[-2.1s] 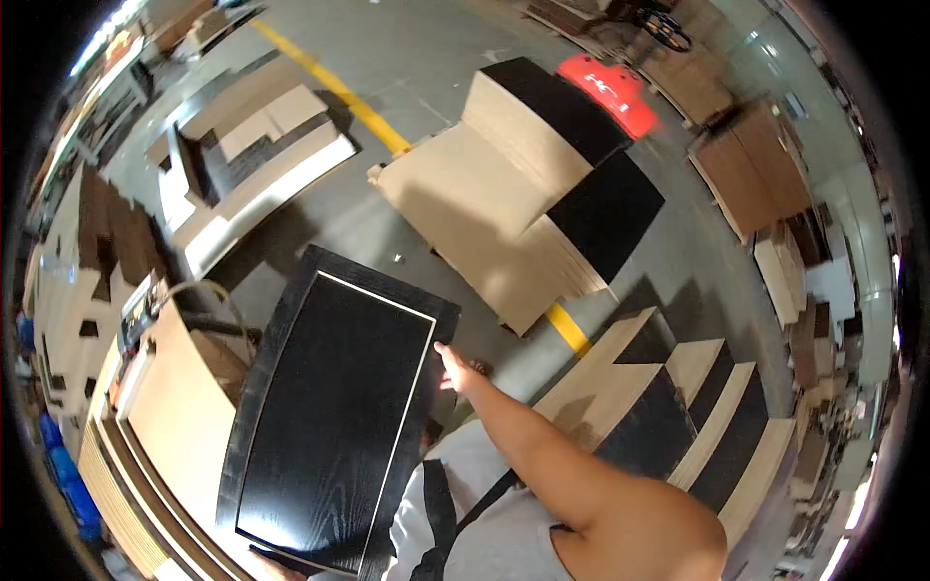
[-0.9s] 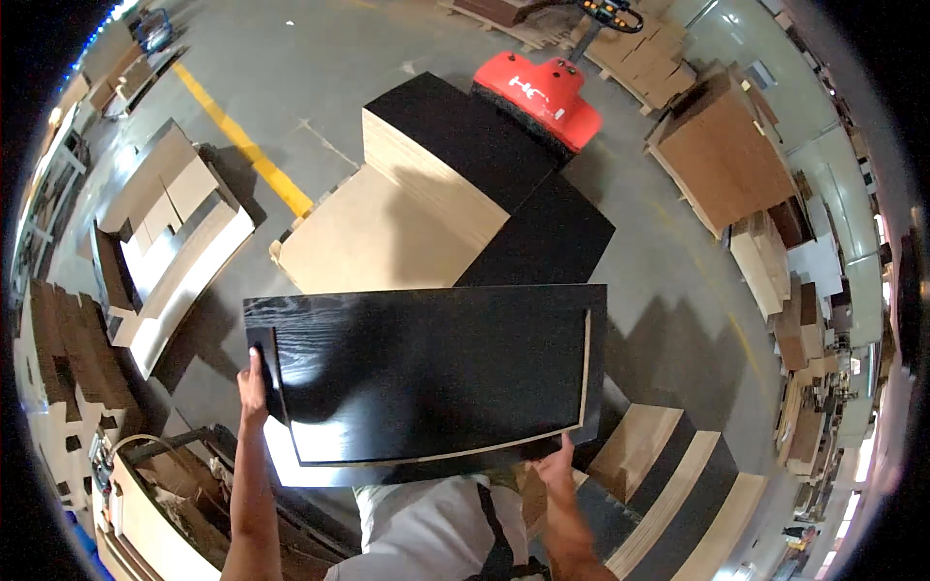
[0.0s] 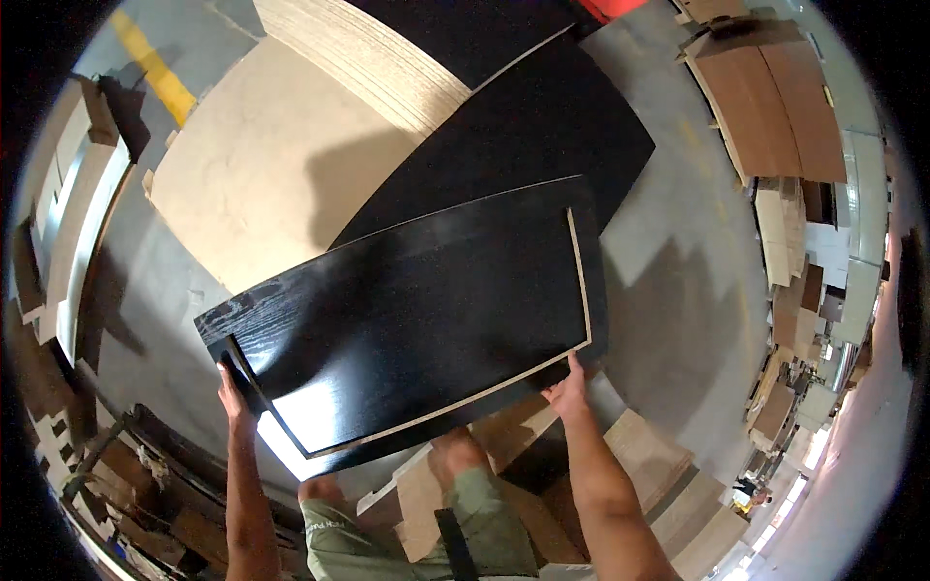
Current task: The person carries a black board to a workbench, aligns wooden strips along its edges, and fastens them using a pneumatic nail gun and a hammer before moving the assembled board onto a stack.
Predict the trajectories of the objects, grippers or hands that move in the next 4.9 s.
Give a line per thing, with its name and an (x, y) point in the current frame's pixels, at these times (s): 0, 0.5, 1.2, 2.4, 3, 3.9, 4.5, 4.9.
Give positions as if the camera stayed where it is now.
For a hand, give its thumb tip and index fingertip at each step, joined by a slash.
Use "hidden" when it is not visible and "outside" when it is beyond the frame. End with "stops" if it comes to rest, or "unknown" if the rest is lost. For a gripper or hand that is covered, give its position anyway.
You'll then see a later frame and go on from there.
black board with raised edge strips: (414, 327) (435, 301) (519, 224) (507, 197) (502, 199) (550, 212) stops
left hand: (218, 365)/(241, 368) (241, 365)/(268, 370) (367, 336)/(322, 303) (327, 292)/(356, 238) (327, 279)/(336, 218) (307, 511)/(309, 511) outside/(290, 576) (295, 580)/(312, 568)
right hand: (572, 351)/(554, 359) (531, 342)/(548, 350) (460, 426)/(516, 401) (461, 382)/(497, 367) (468, 378)/(497, 366) (398, 428)/(414, 413) outside outside

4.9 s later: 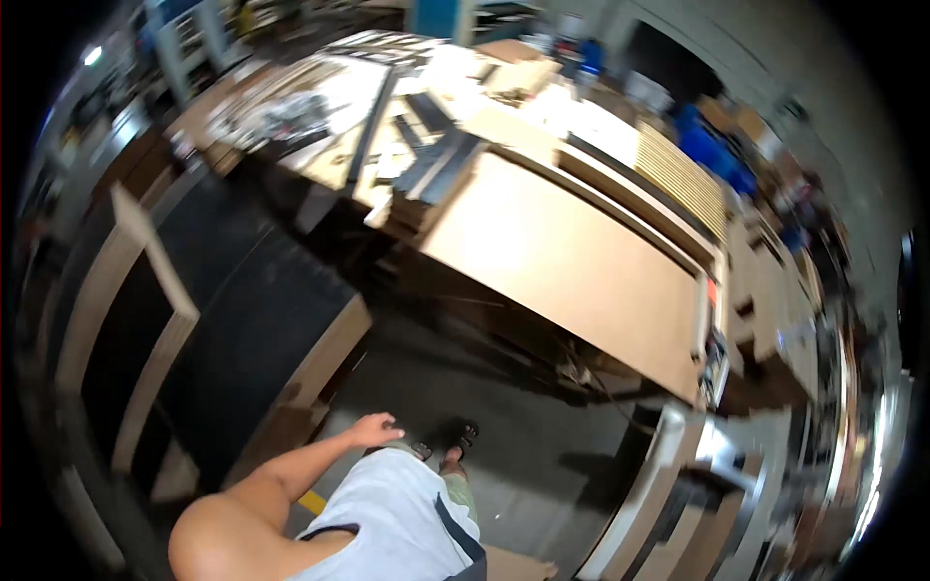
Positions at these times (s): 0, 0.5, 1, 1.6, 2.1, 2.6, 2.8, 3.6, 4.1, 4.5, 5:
black wood-grain board: (124, 356) (124, 356) (124, 356) (120, 371) (122, 369) (159, 352) (179, 381) (288, 307) (512, 276) (582, 329) (577, 294)
left hand: (402, 436)/(391, 421) (480, 385)/(473, 362) (283, 368)/(281, 367) (162, 346)/(176, 362) (171, 352)/(178, 367) (237, 390)/(253, 402) (247, 415)/(265, 416) (217, 454)/(235, 447) (293, 289)/(324, 286) (421, 280)/(457, 288) (470, 300)/(483, 307)
right hand: (491, 567)/(475, 556) (538, 432)/(528, 428) (448, 372)/(446, 371) (366, 350)/(372, 351) (344, 327)/(349, 329) (275, 325)/(286, 332) (309, 317)/(315, 327) (443, 300)/(459, 321) (621, 421)/(603, 432) (653, 473)/(635, 477) (695, 423)/(681, 434)

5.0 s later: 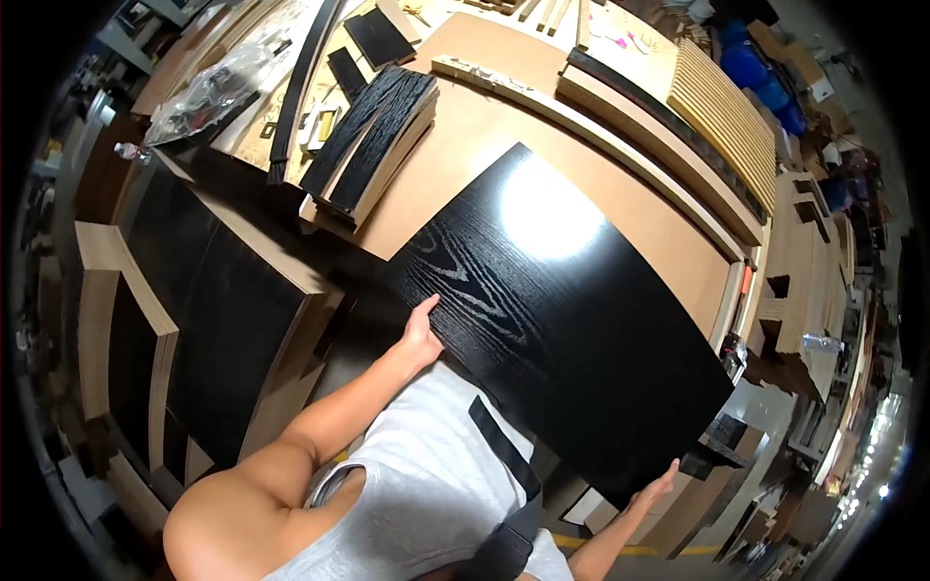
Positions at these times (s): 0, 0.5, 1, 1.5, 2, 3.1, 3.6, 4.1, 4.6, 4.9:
black wood-grain board: (559, 320) (598, 298) (593, 298) (602, 311) (678, 368) (616, 269) (593, 269) (594, 268) (605, 256) (599, 253)
left hand: (435, 296)/(453, 299) (423, 290)/(432, 299) (363, 261)/(364, 263) (369, 250)/(367, 255) (286, 149)/(298, 156) (445, 133)/(441, 142) (429, 181)/(407, 170) (458, 212)/(431, 193) (489, 212)/(459, 190) (490, 211)/(461, 191)
right hand: (676, 458)/(662, 458) (686, 387)/(682, 391) (650, 414)/(649, 413) (658, 421)/(663, 415) (743, 436)/(739, 434) (722, 343)/(709, 354) (693, 355)/(687, 359) (660, 388)/(656, 395) (682, 378)/(675, 379) (688, 381)/(678, 377)

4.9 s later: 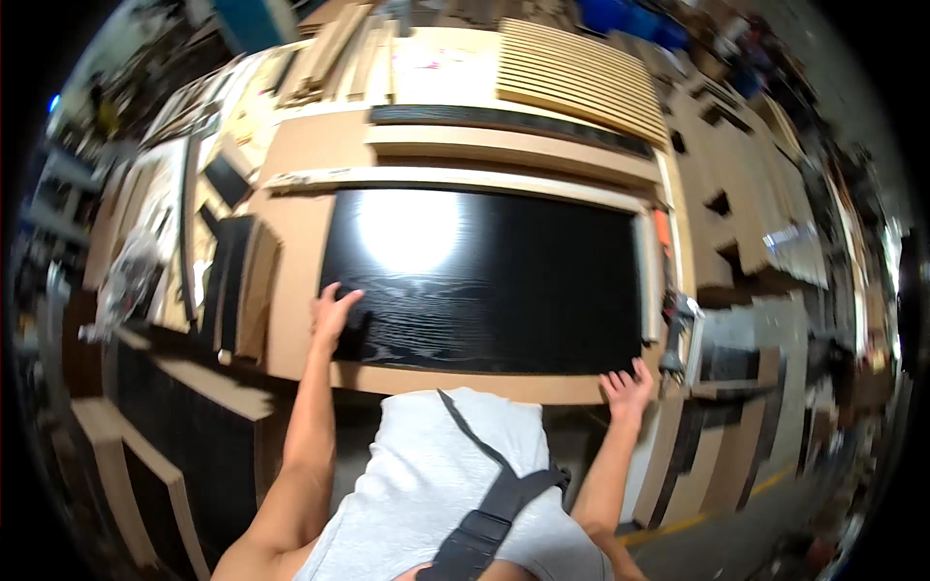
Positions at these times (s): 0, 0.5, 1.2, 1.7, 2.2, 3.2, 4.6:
long black wooden strip: (516, 119) (516, 119) (516, 119) (520, 126) (508, 146) (479, 242) (497, 212)
left hand: (359, 294)/(336, 284) (351, 297)/(337, 289) (368, 270)/(340, 257) (466, 133)/(459, 104) (446, 160)/(439, 128) (336, 243)/(310, 235) (459, 257)/(444, 230)
right hand: (640, 362)/(634, 359) (597, 360)/(587, 360) (585, 371)/(577, 365) (561, 369)/(564, 367) (559, 371)/(563, 367) (555, 240)/(563, 244) (675, 335)/(679, 333)

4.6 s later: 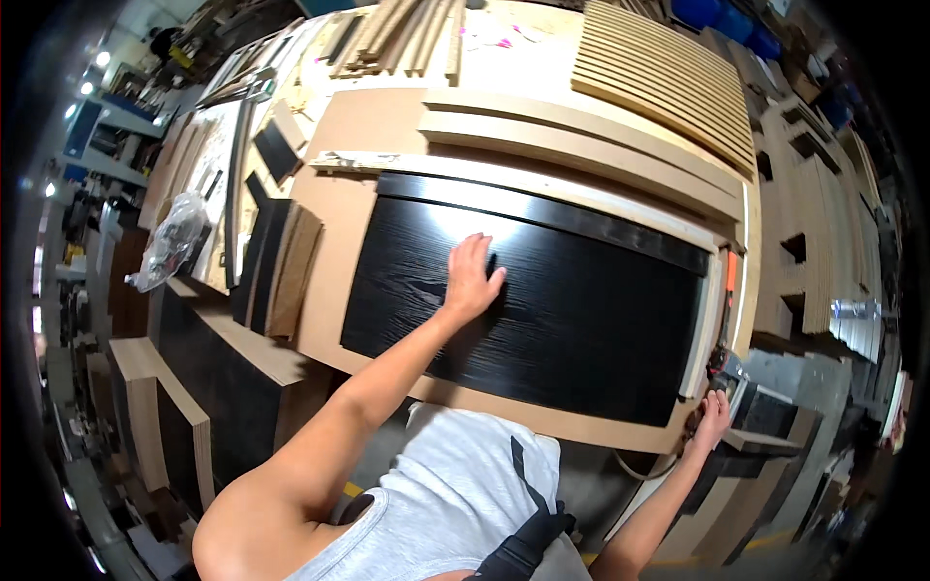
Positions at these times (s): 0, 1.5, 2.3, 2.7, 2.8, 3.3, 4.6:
gray and red pneumatic nail gun: (724, 381) (753, 367) (714, 282) (713, 281) (712, 281) (681, 272) (623, 254)
left hand: (497, 268)/(484, 237) (660, 290)/(666, 265) (662, 293)/(668, 268) (661, 291)/(668, 265) (648, 286)/(653, 256) (514, 252)/(504, 217) (527, 252)/(515, 219)
right hand: (709, 389)/(715, 385) (743, 376)/(743, 367) (706, 307)/(703, 292) (703, 306)/(702, 294) (703, 306)/(702, 295) (674, 294)/(671, 281) (618, 279)/(617, 264)

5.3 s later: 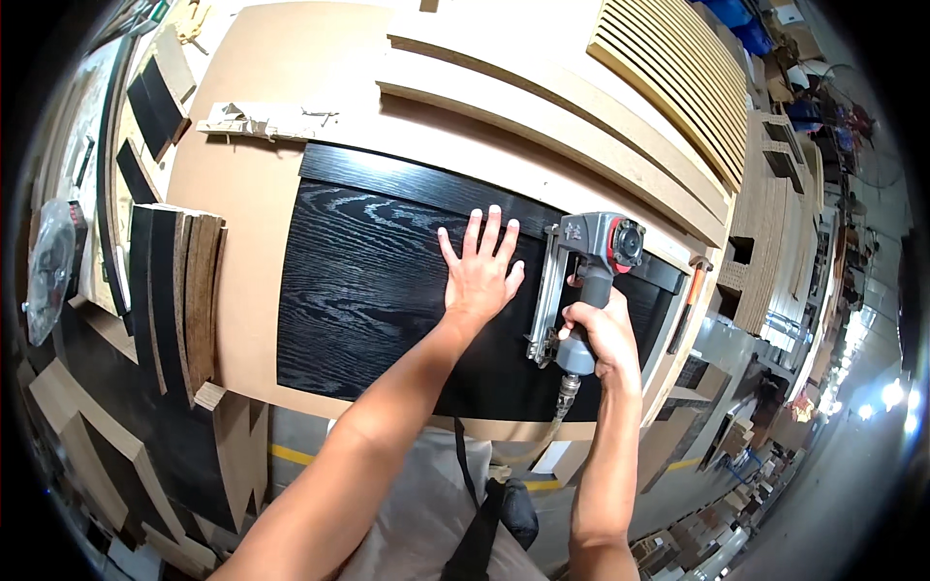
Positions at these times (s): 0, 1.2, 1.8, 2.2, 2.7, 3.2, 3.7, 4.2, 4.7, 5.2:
gray and red pneumatic nail gun: (586, 283) (490, 248) (412, 216) (388, 210) (397, 252) (527, 421) (523, 436) (585, 449) (617, 462) (633, 439)
short black wooden strip: (142, 298) (142, 298) (142, 298) (142, 298) (142, 298) (142, 298) (162, 286) (305, 307) (409, 317) (606, 351)
short black wooden strip: (166, 302) (166, 302) (166, 302) (166, 302) (166, 302) (166, 302) (167, 299) (305, 340) (328, 342) (328, 342)
left hand: (517, 267)/(514, 224) (321, 170)/(321, 161) (327, 170)/(328, 159) (329, 171)/(328, 161) (329, 167)/(329, 157) (193, 272)/(125, 249) (189, 295)/(140, 262) (324, 319)/(276, 272) (451, 317)/(421, 282) (622, 345)/(641, 316)
right hand: (569, 310)/(569, 287) (473, 283)/(475, 251) (399, 256)/(402, 233) (372, 251)/(377, 223) (388, 293)/(388, 269) (510, 449)/(516, 427) (506, 463)/(516, 443) (567, 468)/(577, 451) (600, 473)/(610, 459) (622, 445)/(628, 435)

